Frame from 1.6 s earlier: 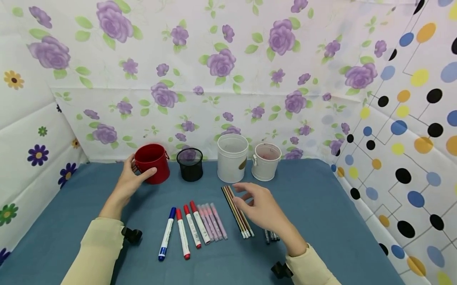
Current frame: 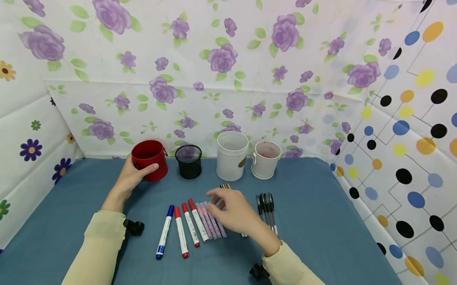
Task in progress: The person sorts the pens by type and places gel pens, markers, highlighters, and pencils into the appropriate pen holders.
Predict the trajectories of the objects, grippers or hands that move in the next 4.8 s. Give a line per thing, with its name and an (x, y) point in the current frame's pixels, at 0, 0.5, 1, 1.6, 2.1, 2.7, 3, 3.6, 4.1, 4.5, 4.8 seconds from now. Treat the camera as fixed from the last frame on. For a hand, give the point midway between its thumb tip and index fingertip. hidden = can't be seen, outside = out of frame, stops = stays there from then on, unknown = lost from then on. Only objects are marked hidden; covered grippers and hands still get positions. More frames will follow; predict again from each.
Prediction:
white marker with blue cap: (165, 232) (165, 232) (165, 232) (160, 237) (159, 231) (159, 215) (166, 197) (170, 162) (168, 144) (161, 138) (157, 138)
right hand: (202, 200) (174, 219) (167, 228) (160, 230) (158, 231) (160, 216) (166, 196) (170, 164) (168, 147) (161, 140) (158, 140)

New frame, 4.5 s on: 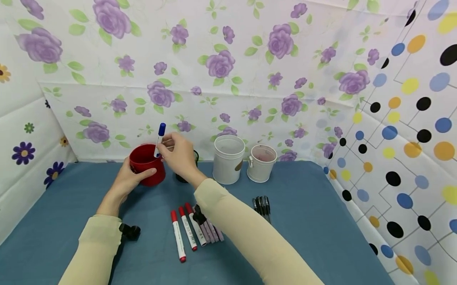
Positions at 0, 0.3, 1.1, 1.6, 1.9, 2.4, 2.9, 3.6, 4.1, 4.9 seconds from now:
white marker with blue cap: (159, 141) (155, 142) (150, 152) (149, 155) stops
right hand: (159, 143) (155, 143) (150, 153) (150, 156) (150, 157) (154, 155) (156, 163) (166, 191) (171, 212) (176, 228)

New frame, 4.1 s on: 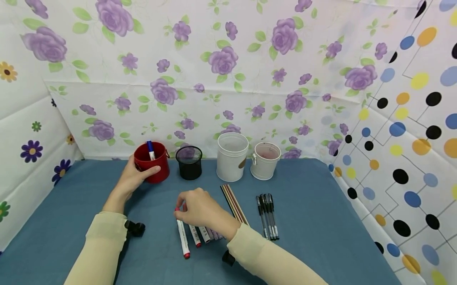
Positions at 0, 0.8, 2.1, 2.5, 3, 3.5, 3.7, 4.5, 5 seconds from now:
white marker with red cap: (182, 234) (182, 233) (173, 228) (172, 218) (168, 200) (170, 186) (170, 181) (167, 157) (162, 142)
right hand: (175, 210) (180, 225) (171, 224) (170, 213) (167, 197) (170, 185) (170, 180) (167, 157) (163, 142)

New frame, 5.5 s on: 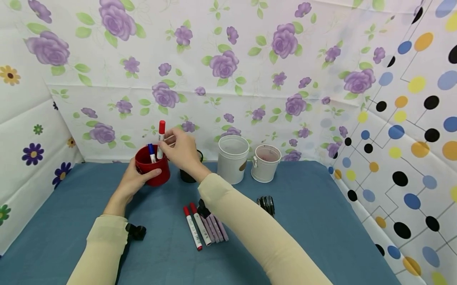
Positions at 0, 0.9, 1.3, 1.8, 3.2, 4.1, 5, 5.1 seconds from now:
white marker with red cap: (161, 140) (158, 145) (157, 148) (157, 150) (142, 160) stops
right hand: (161, 140) (158, 144) (157, 147) (157, 151) (161, 162) (178, 199) (189, 220) (190, 222)

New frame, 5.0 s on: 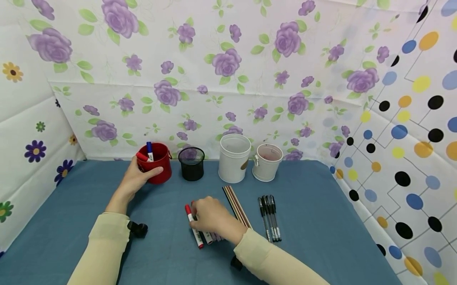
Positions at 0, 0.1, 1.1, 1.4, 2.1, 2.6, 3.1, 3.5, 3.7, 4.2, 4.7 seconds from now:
white marker with red cap: (194, 226) (194, 226) (189, 228) (186, 222) (181, 200) (180, 182) (177, 165) (173, 152) (173, 147) (167, 139) (163, 139)
right hand: (191, 219) (192, 220) (187, 227) (183, 218) (179, 198) (179, 182) (177, 166) (173, 154) (173, 149) (167, 140) (162, 140)

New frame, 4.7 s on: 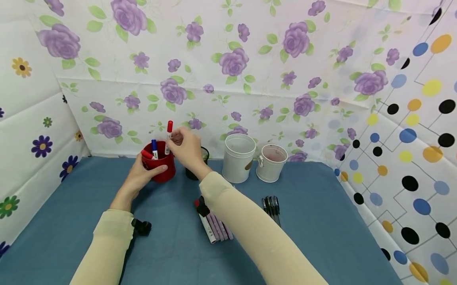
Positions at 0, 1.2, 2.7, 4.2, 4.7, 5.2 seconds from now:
white marker with red cap: (169, 138) (159, 153) hidden hidden hidden hidden
white marker with red cap: (208, 226) (208, 226) (208, 226) (199, 223) (198, 221) (191, 211)
right hand: (167, 139) (165, 151) (197, 202) (196, 219) (194, 219) (188, 206)

